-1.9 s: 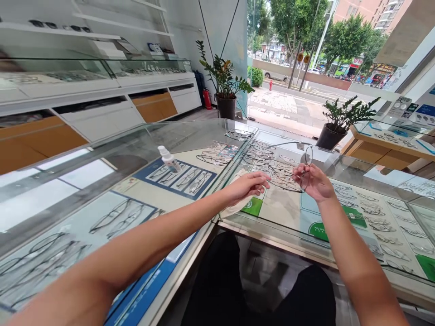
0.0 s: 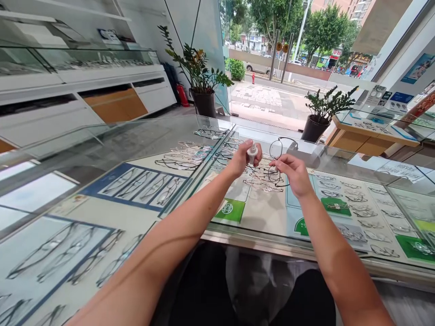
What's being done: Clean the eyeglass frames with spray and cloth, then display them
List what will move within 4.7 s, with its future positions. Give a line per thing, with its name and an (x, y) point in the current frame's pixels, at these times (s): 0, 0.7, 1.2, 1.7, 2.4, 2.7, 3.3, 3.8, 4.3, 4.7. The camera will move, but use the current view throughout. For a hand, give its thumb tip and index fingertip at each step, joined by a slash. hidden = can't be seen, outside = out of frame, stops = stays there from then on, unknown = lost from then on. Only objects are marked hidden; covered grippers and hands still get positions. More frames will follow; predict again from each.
round thin black-rimmed eyeglasses: (275, 162) (279, 158) (303, 154) (313, 157) (312, 161) (313, 162) (311, 161) (311, 164) (292, 254) (282, 269)
small white spray bottle: (252, 153) (269, 167) (156, 121) (125, 139) (64, 175) (27, 196) stops
cream cleaning cloth: (201, 213) (201, 213) (201, 213) (201, 213) (201, 213) (201, 213) (209, 198) (198, 200) (241, 290) outside
left hand: (250, 131)/(256, 159) (275, 163)/(260, 171) (178, 127)/(168, 125) unknown
right hand: (275, 160)/(277, 166) (278, 156)/(278, 161) (313, 150)/(308, 154) (325, 157)/(320, 160) (321, 156)/(319, 161) (324, 158)/(320, 161) (321, 156)/(318, 162) (318, 157)/(317, 163) (296, 253)/(290, 252) (283, 269)/(280, 268)

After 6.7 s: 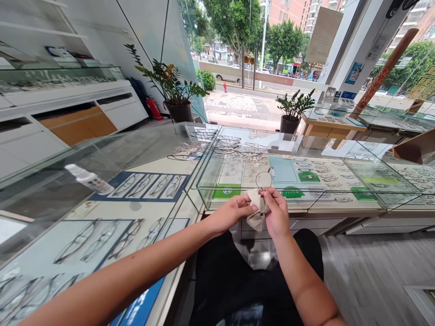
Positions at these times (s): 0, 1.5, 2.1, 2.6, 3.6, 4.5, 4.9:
cream cleaning cloth: (255, 207) (254, 202) (253, 204) (254, 202) (248, 200) (247, 199) (244, 200)
left hand: (263, 211)/(258, 208) (261, 205)/(263, 198) (263, 212)/(260, 210) (260, 201)/(261, 202) (260, 203)/(255, 201) (255, 195)/(256, 204) (242, 177)/(247, 186)
right hand: (265, 192)/(262, 195) (261, 192)/(261, 195) (262, 192)/(262, 196) (262, 189)/(262, 194) (257, 190)/(257, 191) (256, 190)/(256, 195) (273, 183)/(271, 189)

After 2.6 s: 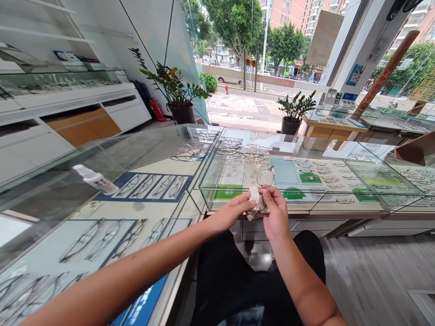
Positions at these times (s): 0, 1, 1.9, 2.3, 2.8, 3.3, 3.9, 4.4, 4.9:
round thin black-rimmed eyeglasses: (262, 189) (260, 189) (259, 189) (270, 188) (255, 196) (255, 197) (256, 197) (253, 195) (257, 195)
cream cleaning cloth: (256, 203) (250, 201) (249, 199) (246, 201) (250, 204) (249, 196) (248, 197) (244, 192) (233, 191)
left hand: (261, 202)/(263, 203) (262, 204)/(257, 202) (257, 196)/(258, 205) (244, 178)/(249, 187) (247, 181)/(254, 191) (255, 192)/(256, 191) (255, 193)/(257, 192) (245, 178)/(249, 178) (247, 184)/(246, 177)
right hand: (264, 190)/(264, 195) (259, 191)/(258, 192) (258, 191)/(258, 196) (275, 184)/(273, 190) (257, 193)/(256, 199) (252, 197)/(251, 200) (253, 195)/(253, 201) (258, 191)/(256, 199) (261, 191)/(260, 199)

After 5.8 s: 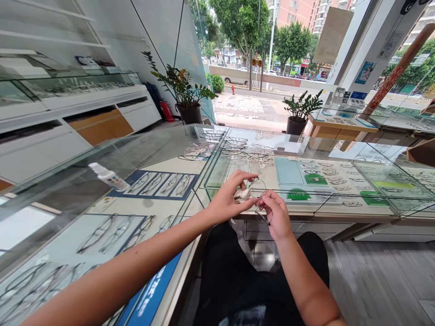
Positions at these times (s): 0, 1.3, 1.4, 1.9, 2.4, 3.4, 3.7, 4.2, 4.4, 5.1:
round thin black-rimmed eyeglasses: (260, 199) (251, 179) (244, 172) (211, 137) (164, 84) (193, 97) (197, 103) (201, 106) (200, 104) (199, 90)
cream cleaning cloth: (243, 192) (222, 178) (210, 175) (143, 156) (63, 98) (133, 110) (141, 111) (156, 121) (149, 116) (144, 104)
left hand: (256, 197)/(259, 177) (247, 178)/(231, 159) (240, 170)/(220, 153) (195, 149)/(171, 129) (144, 92)/(126, 85) (185, 105)/(156, 97) (191, 106)/(160, 95) (200, 114)/(172, 93) (197, 109)/(166, 90) (182, 100)/(166, 87)
right hand: (262, 196)/(263, 204) (261, 193)/(263, 177) (257, 188)/(262, 171) (233, 147)/(240, 123) (194, 89)/(203, 77) (218, 102)/(216, 96) (218, 113)/(213, 105) (218, 118)/(210, 104) (217, 116)/(210, 106) (218, 98)/(222, 83)

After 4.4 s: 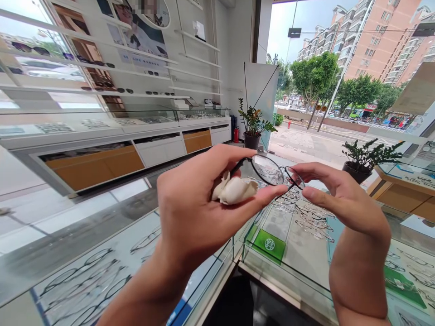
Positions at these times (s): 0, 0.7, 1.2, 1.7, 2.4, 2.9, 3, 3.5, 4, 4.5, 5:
round thin black-rimmed eyeglasses: (284, 174) (291, 162) (296, 168) (296, 168) (294, 164) (288, 151) (290, 151) (290, 151) (292, 156) stops
cream cleaning cloth: (235, 189) (233, 168) (239, 169) (241, 170) (241, 170) (227, 168) (226, 171) (224, 176) (221, 174) (224, 175) (226, 173)
left hand: (284, 188)/(259, 161) (270, 170)/(257, 151) (276, 172)/(261, 153) (280, 175)/(262, 154) (281, 174)/(264, 146) (276, 168)/(246, 128) (273, 168)/(246, 125) (268, 173)/(238, 126) (279, 186)/(244, 121) (282, 181)/(245, 122) (291, 182)/(246, 131)
right hand: (297, 189)/(289, 169) (315, 181)/(317, 155) (298, 207)/(322, 160) (295, 212)/(313, 160) (303, 211)/(335, 161) (306, 183)/(326, 143) (308, 181)/(322, 142) (332, 174)/(327, 144) (343, 174)/(332, 156) (348, 177)/(336, 155) (347, 174)/(339, 154)

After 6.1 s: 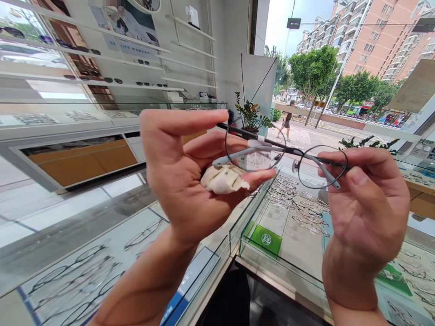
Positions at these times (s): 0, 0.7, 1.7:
round thin black-rimmed eyeglasses: (294, 154) (295, 156) (298, 163)
cream cleaning cloth: (224, 179) (227, 181) (234, 180)
left hand: (288, 190)/(249, 117) (286, 190)/(243, 127) (281, 168)/(256, 145)
right hand: (348, 172)/(341, 155) (350, 166)/(339, 155) (301, 177)/(301, 168)

